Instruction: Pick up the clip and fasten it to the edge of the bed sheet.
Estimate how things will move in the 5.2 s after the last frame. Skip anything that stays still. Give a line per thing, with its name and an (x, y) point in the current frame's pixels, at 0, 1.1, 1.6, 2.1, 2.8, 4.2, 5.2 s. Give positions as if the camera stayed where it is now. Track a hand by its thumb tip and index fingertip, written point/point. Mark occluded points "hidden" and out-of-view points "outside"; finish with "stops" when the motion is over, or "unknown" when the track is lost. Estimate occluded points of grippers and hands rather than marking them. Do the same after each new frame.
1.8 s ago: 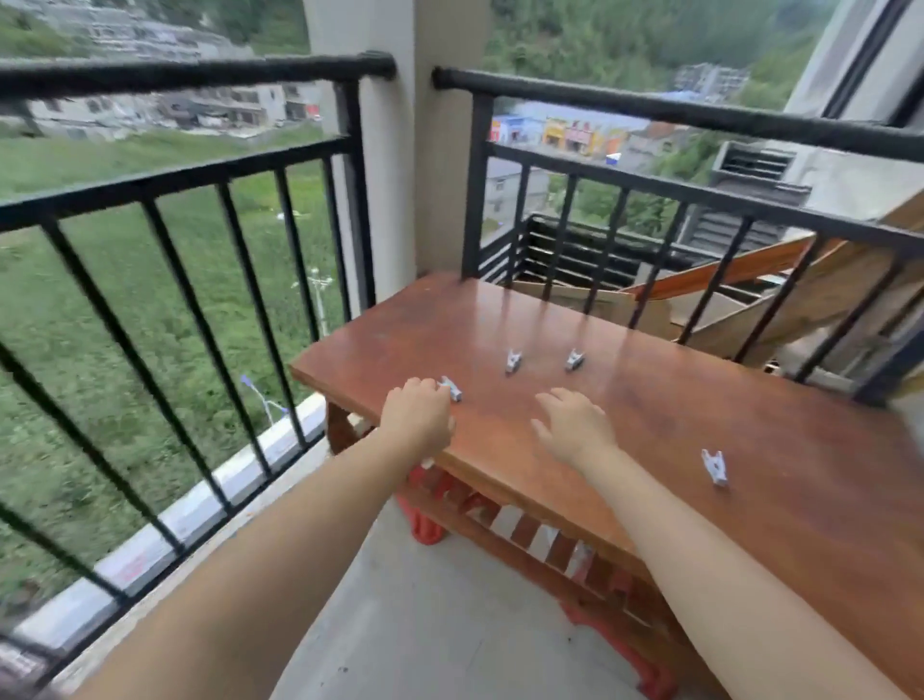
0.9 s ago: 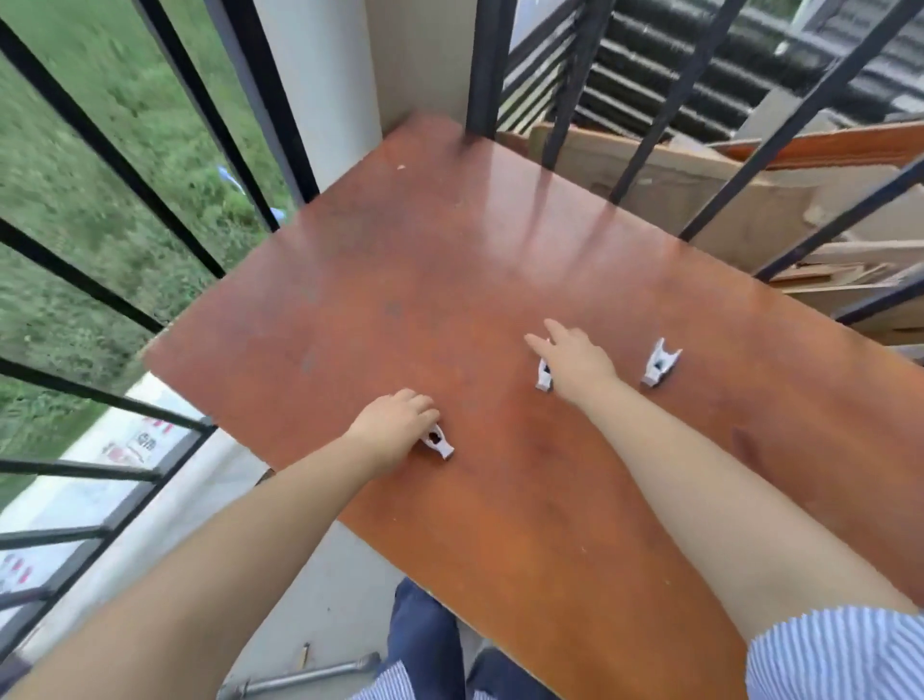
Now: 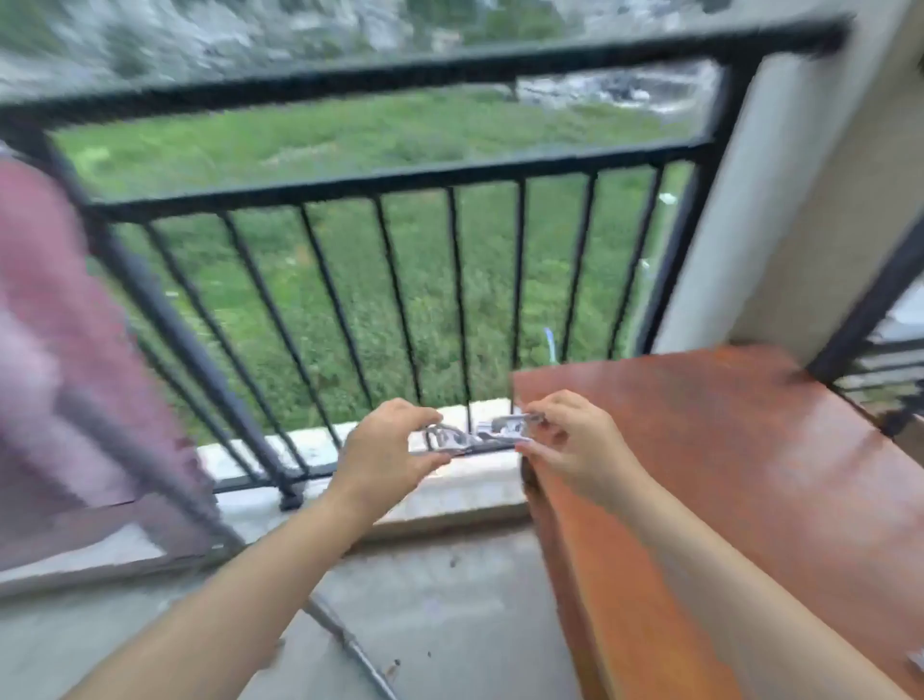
silver metal clip: (448, 437) outside outside outside hidden hidden hidden
silver metal clip: (508, 427) outside outside outside outside hidden hidden
left hand: (450, 450)/(441, 414) outside outside outside outside outside outside/(82, 567)
right hand: (518, 445)/(523, 416) outside outside outside outside outside outside

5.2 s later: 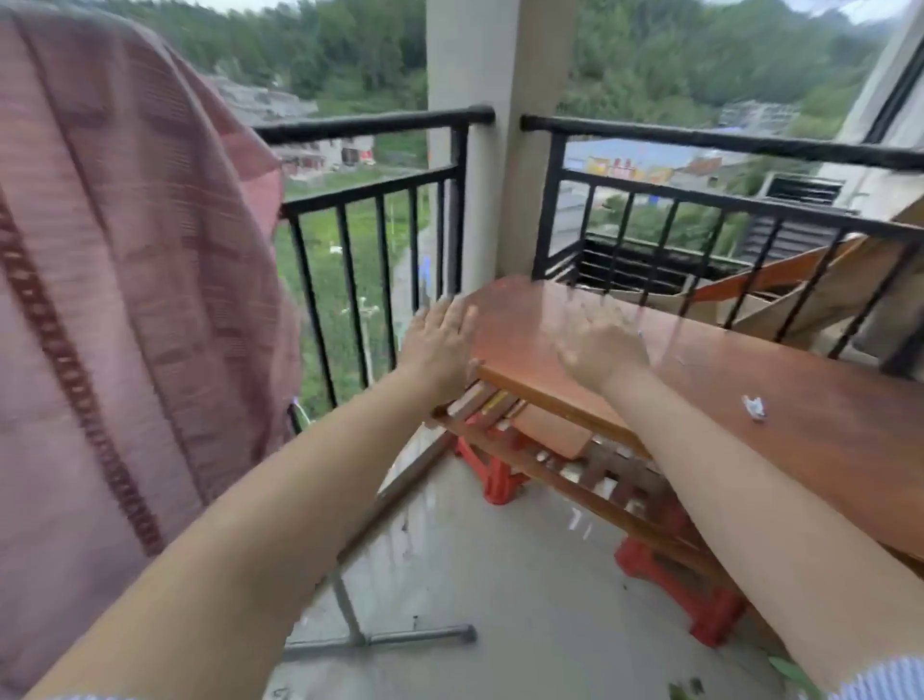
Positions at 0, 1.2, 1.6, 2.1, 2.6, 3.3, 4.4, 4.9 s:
silver metal clip: hidden (632, 335) (598, 315) (411, 375) hidden hidden hidden hidden
silver metal clip: (754, 408) (754, 408) (640, 333) (443, 345) outside hidden hidden hidden
left hand: (485, 346)/(472, 292) (635, 330)/(625, 328) (600, 308)/(600, 305) (424, 358)/(399, 363) outside unknown
right hand: (555, 332)/(570, 297) (715, 373)/(717, 372) (641, 317)/(647, 318) (444, 347)/(431, 341) outside unknown

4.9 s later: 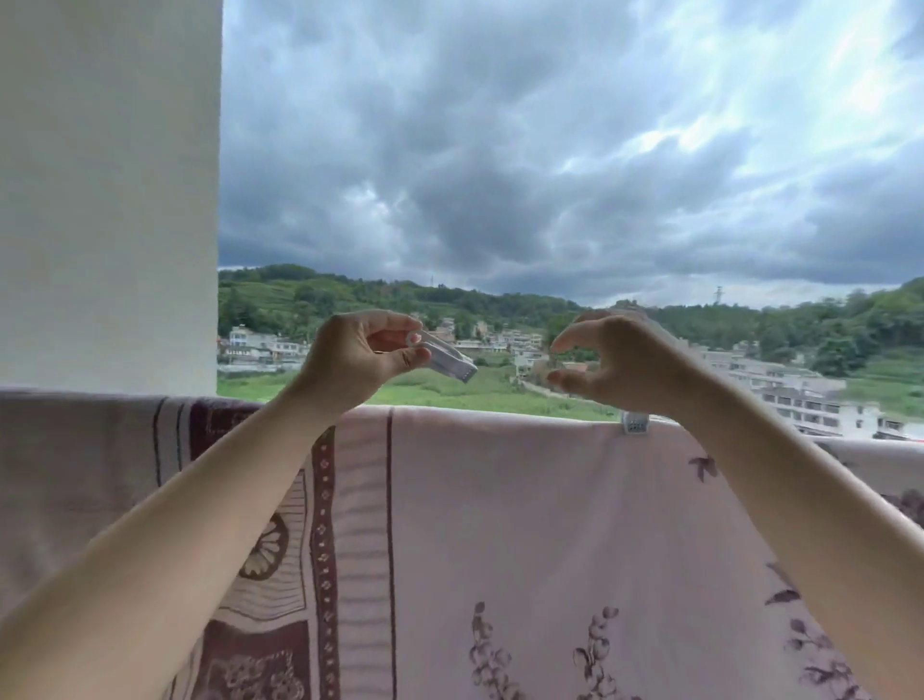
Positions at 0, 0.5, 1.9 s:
silver metal clip: (445, 357) (220, 364) (195, 364)
left hand: (427, 355)/(421, 317) (193, 363)/(202, 327) (141, 357)/(162, 329)
right hand: (541, 373)/(540, 345) (320, 383)/(342, 385) (215, 399)/(234, 381)

